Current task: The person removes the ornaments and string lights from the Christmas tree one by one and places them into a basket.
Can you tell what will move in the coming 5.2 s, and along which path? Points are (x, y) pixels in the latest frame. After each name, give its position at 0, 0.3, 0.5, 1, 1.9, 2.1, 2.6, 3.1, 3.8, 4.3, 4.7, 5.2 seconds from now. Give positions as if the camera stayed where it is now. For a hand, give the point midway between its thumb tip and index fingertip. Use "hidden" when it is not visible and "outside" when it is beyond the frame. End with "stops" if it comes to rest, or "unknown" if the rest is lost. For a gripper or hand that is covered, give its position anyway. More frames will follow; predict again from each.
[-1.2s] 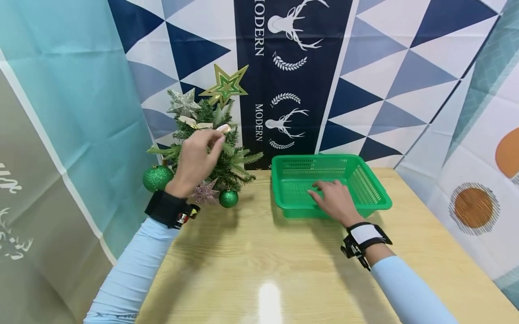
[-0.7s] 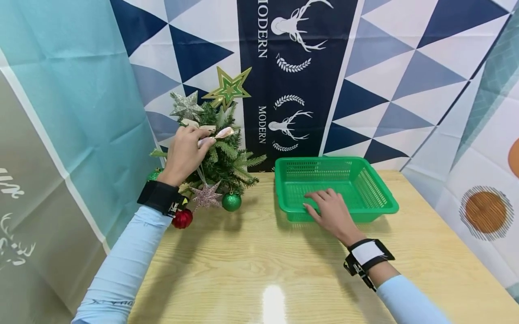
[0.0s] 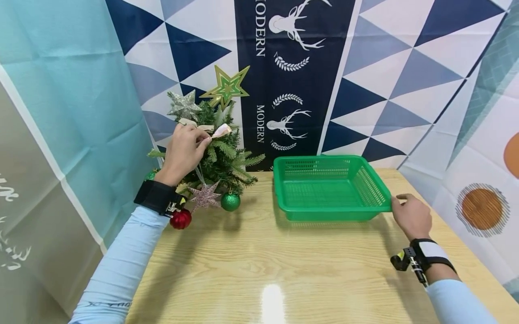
pale pink ribbon bow: (216, 134) (220, 128) (227, 124) (264, 129) (291, 163) (294, 166) (299, 172) (298, 173) (297, 173) (299, 181) (302, 186) (305, 193)
left hand: (218, 139) (221, 133) (228, 131) (262, 136) (292, 167) (295, 169) (300, 176) (299, 176) (298, 178) (295, 184) (298, 188) (302, 193)
right hand: (407, 197) (399, 197) (399, 198) (397, 198) (397, 199) (397, 199) (399, 200) (399, 200) (395, 199) stops

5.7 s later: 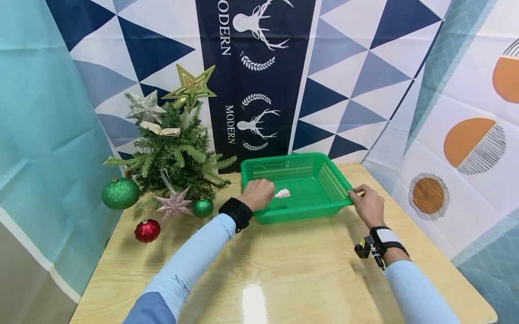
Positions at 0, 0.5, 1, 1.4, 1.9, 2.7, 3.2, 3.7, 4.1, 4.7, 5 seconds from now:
pale pink ribbon bow: (281, 193) (283, 197) (284, 200) (281, 208) stops
beige and gold ribbon bow: (161, 131) (161, 131) (161, 131) (161, 131) (163, 131) (167, 131) (168, 130) (167, 121) (169, 107) (198, 107) (233, 115)
left hand: (276, 192) (279, 194) (280, 197) (289, 193) (204, 126) (171, 129) (170, 128) (169, 122) (169, 113) (199, 110) (234, 118)

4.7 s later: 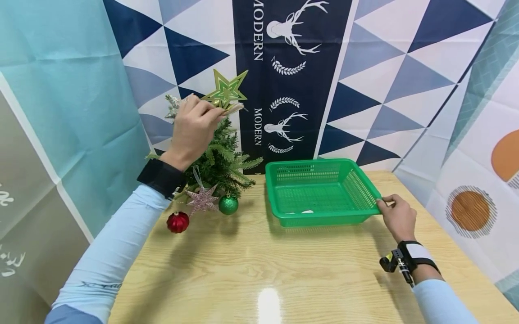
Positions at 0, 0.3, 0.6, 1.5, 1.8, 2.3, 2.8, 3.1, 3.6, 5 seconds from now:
beige and gold ribbon bow: (230, 110) (262, 119) (282, 132) (292, 162) (291, 168) (295, 176) (299, 180) (303, 183) (305, 187) (301, 194)
left hand: (232, 113) (264, 121) (284, 135) (293, 167) (293, 173) (295, 178) (297, 182) (302, 184) (302, 188) (298, 194)

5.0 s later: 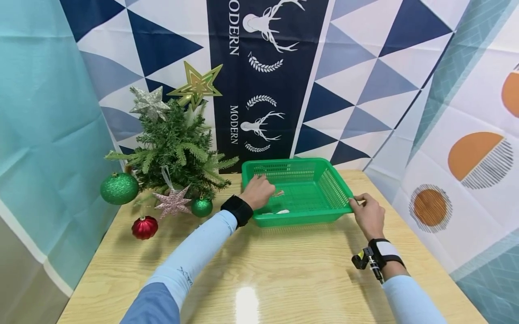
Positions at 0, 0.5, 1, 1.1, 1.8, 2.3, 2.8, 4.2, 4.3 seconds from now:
beige and gold ribbon bow: (277, 194) (278, 195) (278, 205) (277, 205) (273, 207) stops
pink glitter star ornament: (173, 202) (173, 202) (173, 202) (173, 202) (173, 202) (173, 201) (172, 201) (196, 199) (207, 200)
left hand: (275, 194) (277, 192) (279, 198) (277, 196) (211, 164) (173, 173) (174, 170) (204, 165) (211, 165)

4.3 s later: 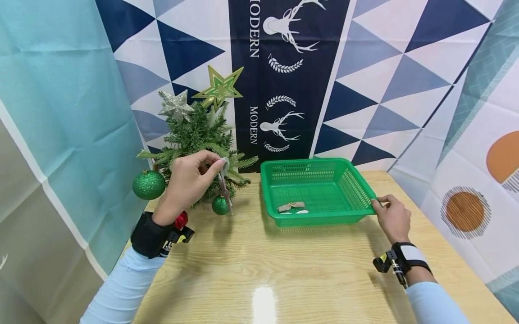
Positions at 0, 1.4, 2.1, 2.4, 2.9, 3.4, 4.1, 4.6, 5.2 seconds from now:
pink glitter star ornament: (227, 195) (270, 191) (284, 188) (288, 191) (295, 192) (300, 192) (308, 192) (314, 197) (321, 201)
left hand: (231, 163) (284, 162) (297, 163) (303, 164) (311, 166) (317, 167) (325, 169) (333, 174) (340, 180)

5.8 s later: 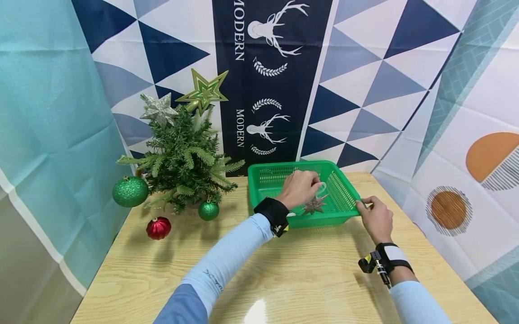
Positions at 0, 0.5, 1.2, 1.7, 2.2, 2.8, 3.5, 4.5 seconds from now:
pink glitter star ornament: (314, 205) (315, 206) (303, 208) stops
gold star tree topper: (204, 92) (204, 92) (204, 92) (204, 92) (205, 91) (206, 92) (206, 89) (243, 97)
left hand: (329, 185) (331, 188) (322, 186) (248, 105) (192, 100) (190, 103) (195, 97) (230, 107)

